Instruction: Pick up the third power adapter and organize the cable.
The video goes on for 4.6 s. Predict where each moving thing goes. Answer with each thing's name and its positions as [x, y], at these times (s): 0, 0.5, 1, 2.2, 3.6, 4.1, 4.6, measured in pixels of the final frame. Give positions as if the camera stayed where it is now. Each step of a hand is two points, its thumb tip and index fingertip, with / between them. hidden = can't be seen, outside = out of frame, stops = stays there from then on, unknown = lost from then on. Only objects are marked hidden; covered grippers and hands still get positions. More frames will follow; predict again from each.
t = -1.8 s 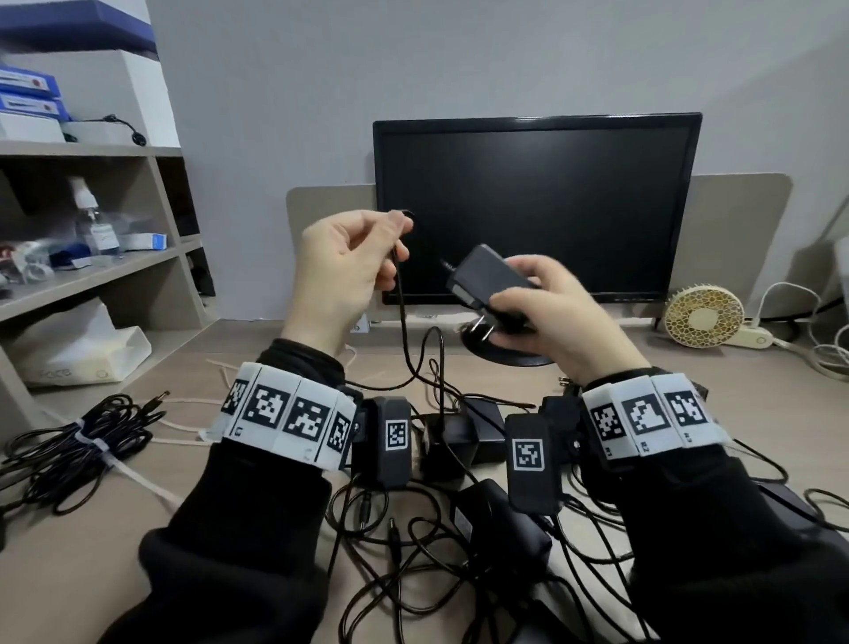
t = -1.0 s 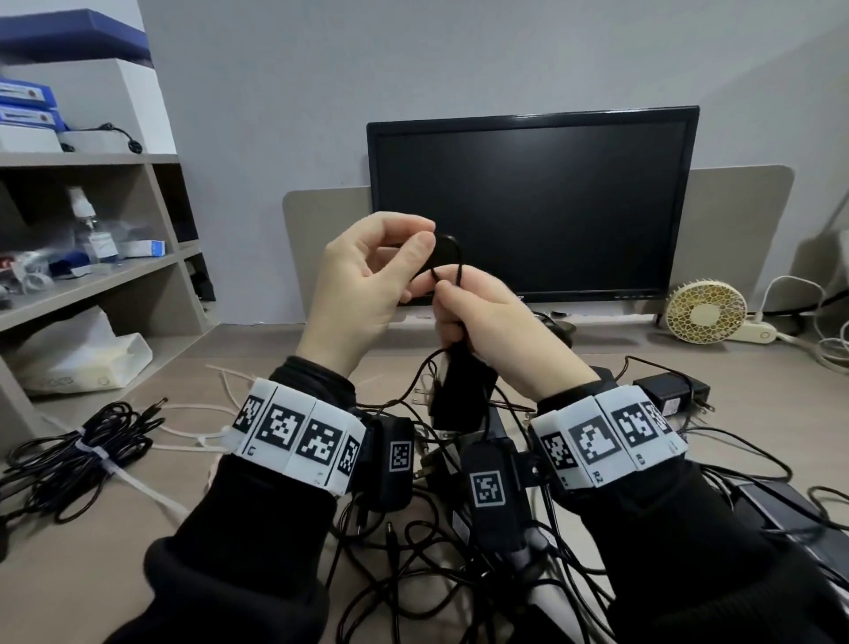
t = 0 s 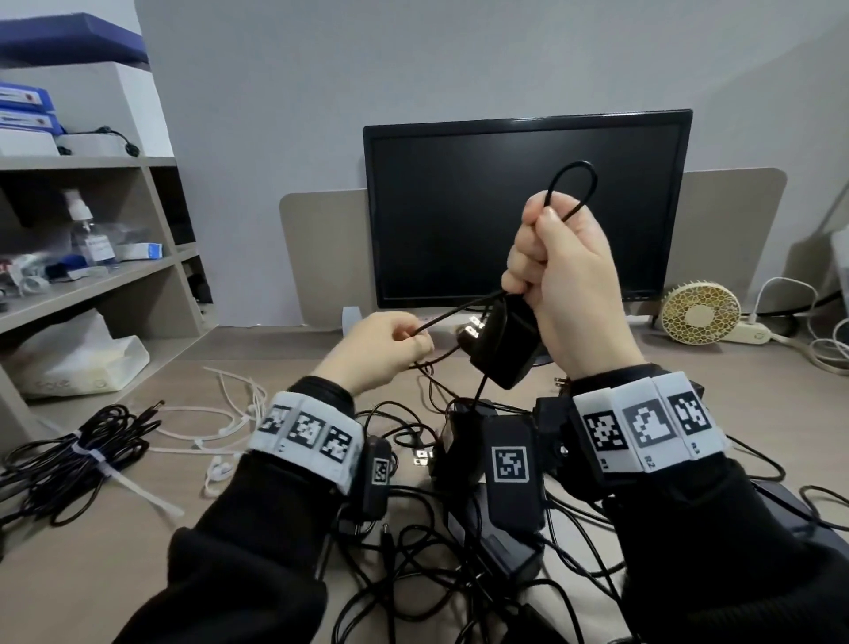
black power adapter with cable: [504, 341] [502, 385] [496, 386] [519, 364] [525, 372] [540, 359] [483, 396]
left hand: [431, 343]/[429, 360] [410, 259]/[427, 270] [464, 278]/[423, 275] [445, 301]/[423, 331] [520, 347]/[504, 324] [445, 307]/[438, 330] [432, 258]/[402, 248]
right hand: [530, 223]/[517, 224] [441, 271]/[443, 289] [452, 268]/[435, 274] [516, 217]/[495, 230] [494, 226]/[490, 263] [542, 209]/[541, 236] [415, 261]/[426, 289]

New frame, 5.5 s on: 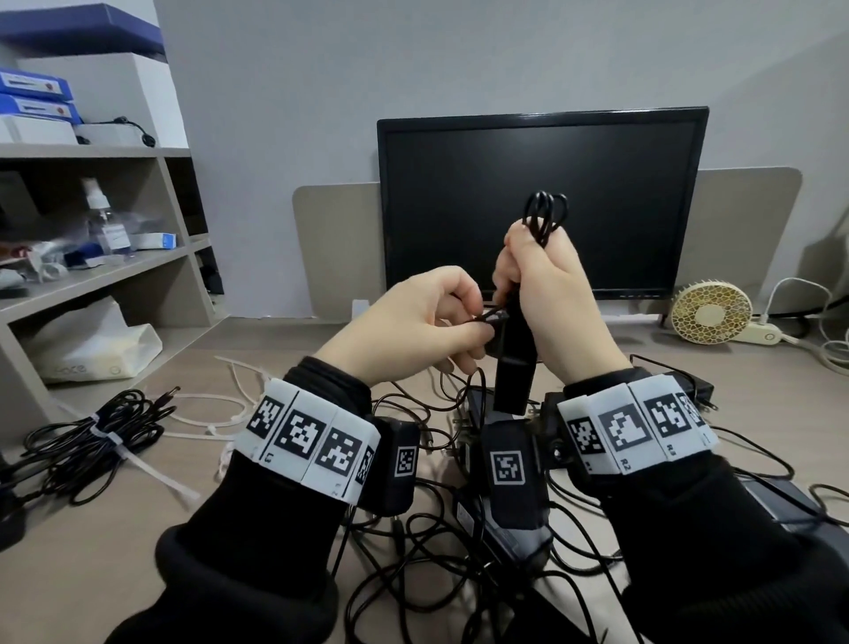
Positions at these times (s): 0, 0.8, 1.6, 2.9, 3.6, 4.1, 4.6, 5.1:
black power adapter with cable: [515, 368] [494, 387] [512, 391] [506, 396] [499, 399] [477, 400] [492, 404] [469, 399]
white zip tie: hidden hidden hidden hidden [319, 254] [364, 224] [430, 228] [436, 251]
left hand: [497, 331]/[480, 314] [468, 299]/[444, 275] [323, 344]/[323, 350] [316, 426]/[310, 410] [320, 253]/[329, 259] [363, 213]/[363, 215] [432, 227]/[428, 231] [433, 252]/[430, 257]
right hand: [512, 225]/[504, 245] [453, 253]/[445, 269] [461, 233]/[485, 272] [451, 239]/[462, 275] [437, 270]/[448, 285] [466, 287]/[489, 275] [435, 303]/[456, 283] [448, 304]/[447, 278]

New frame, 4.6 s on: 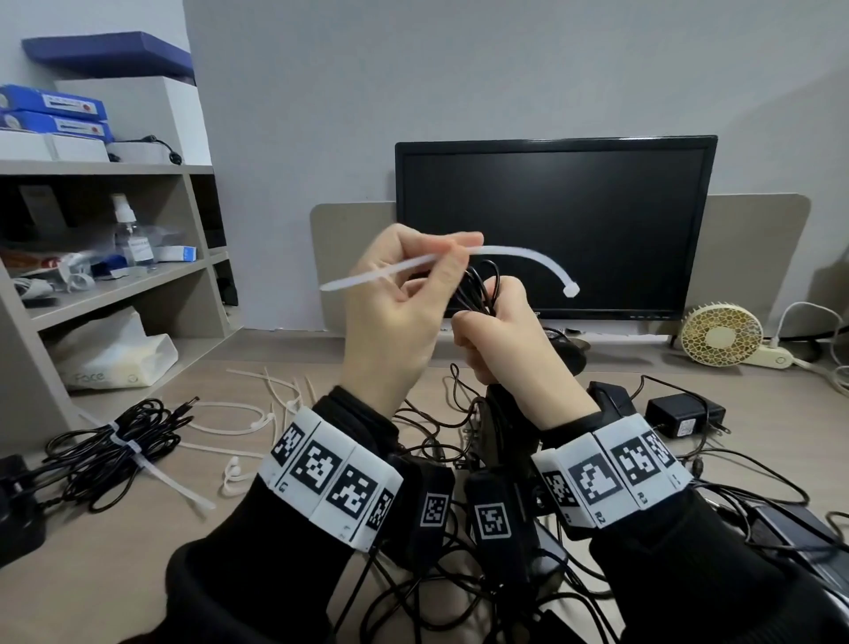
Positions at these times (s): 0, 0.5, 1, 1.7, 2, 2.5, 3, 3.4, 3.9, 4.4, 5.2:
black power adapter with cable: [508, 422] [487, 417] [481, 424] [516, 421] [514, 430] [503, 421] [514, 414] [510, 417] [505, 419] [508, 416] [499, 422]
white zip tie: [454, 252] [457, 273] [456, 297] [476, 319] [459, 310] [460, 310] [478, 324] [499, 339] [469, 302] [467, 307] [473, 314]
left hand: [455, 251]/[452, 255] [454, 274]/[451, 279] [453, 293]/[446, 296] [512, 305]/[525, 257] [495, 300]/[498, 277] [484, 302]/[492, 295] [489, 333]/[472, 298] [511, 362]/[518, 327] [486, 323]/[487, 304] [473, 321]/[482, 312] [469, 328]/[477, 315]
right hand: [454, 322]/[474, 303] [468, 324]/[467, 299] [490, 269]/[503, 301] [480, 302]/[494, 310] [472, 300]/[484, 312] [468, 335]/[468, 308] [508, 265]/[514, 296] [492, 257]/[493, 301] [479, 257]/[492, 300] [483, 266]/[502, 295] [499, 264]/[498, 305]

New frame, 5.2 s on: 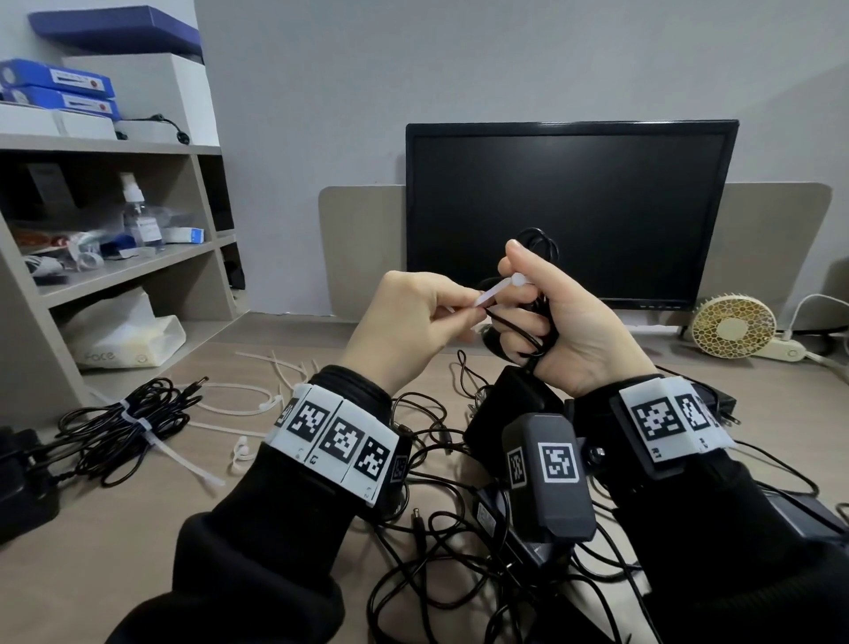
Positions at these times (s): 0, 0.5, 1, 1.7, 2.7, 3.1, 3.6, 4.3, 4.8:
black power adapter with cable: [511, 405] [517, 407] [517, 402] [523, 401] [521, 400] [518, 398] [519, 395] [519, 400] [534, 395]
white zip tie: [486, 296] [489, 302] [515, 276] [506, 286] [510, 285] [510, 277] [490, 280] [499, 278] [516, 293]
left hand: [481, 311]/[489, 298] [486, 315]/[493, 307] [474, 241]/[518, 277] [495, 291]/[477, 329] [499, 287]/[515, 308] [494, 275]/[484, 281] [519, 282]/[489, 271] [496, 270]/[482, 301] [502, 289]/[487, 324]
right hand: [515, 245]/[513, 286] [508, 249]/[515, 285] [518, 242]/[538, 282] [524, 240]/[538, 274] [505, 244]/[524, 281] [508, 233]/[524, 275] [511, 228]/[525, 270] [489, 244]/[502, 281] [528, 233]/[521, 270]

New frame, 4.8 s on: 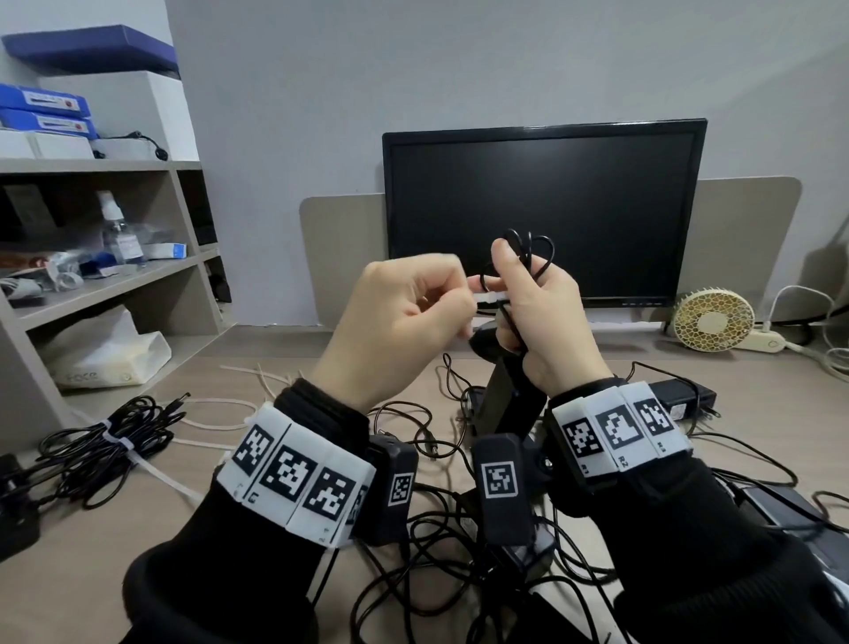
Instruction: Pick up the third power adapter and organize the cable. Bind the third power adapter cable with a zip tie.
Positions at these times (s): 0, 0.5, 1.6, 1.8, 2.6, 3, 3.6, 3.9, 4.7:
black power adapter with cable: [511, 398] [511, 393] [518, 402] [517, 398] [511, 402] [536, 388] [518, 401] [535, 391] outside
white zip tie: [486, 299] [488, 296] [453, 301] [454, 304] [456, 323] [465, 319] [470, 321] [472, 303] [84, 236]
left hand: [467, 297]/[455, 332] [453, 305]/[473, 341] [400, 316]/[382, 329] [408, 333]/[387, 337] [423, 337]/[402, 356] [421, 336]/[395, 368] [464, 317]/[447, 361] [459, 300]/[423, 343] [16, 422]/[14, 370]
right hand: [498, 239]/[492, 276] [489, 240]/[496, 282] [444, 301]/[481, 295] [448, 316]/[480, 288] [461, 299]/[503, 302] [498, 278]/[520, 287] [476, 291]/[493, 292] [480, 260]/[501, 263] [112, 299]/[122, 293]

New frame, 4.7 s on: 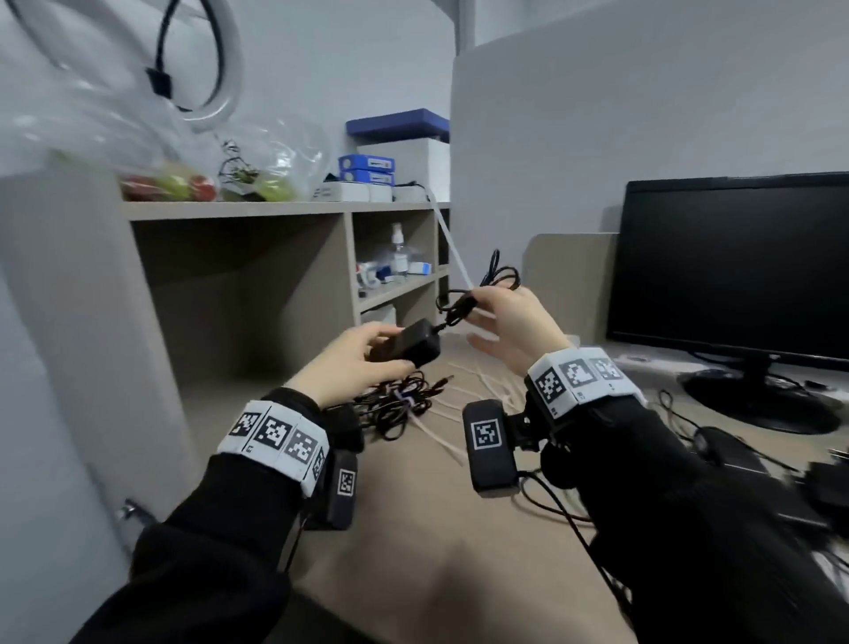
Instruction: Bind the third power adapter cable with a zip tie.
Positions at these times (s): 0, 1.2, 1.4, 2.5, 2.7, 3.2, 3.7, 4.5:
black power adapter with cable: [409, 345] [341, 390] [330, 397] hidden hidden hidden hidden hidden
white zip tie: [455, 255] hidden hidden [426, 341] stops
black power adapter with label and cable: hidden hidden hidden [754, 392] [733, 365] [721, 383] [684, 414] [788, 378]
left hand: [405, 366]/[398, 334] [440, 363]/[428, 334] [594, 404]/[589, 394] [750, 377]/[754, 362] [733, 350]/[723, 356] [672, 312]/[686, 328] [707, 305]/[702, 323] [722, 427]/[717, 428]
right hand: [461, 297]/[462, 294] [508, 349]/[495, 348] [623, 359]/[614, 358] [822, 393]/[794, 355] [724, 397]/[710, 352] [714, 381]/[700, 365] [684, 361]/[661, 350] outside/[840, 307]

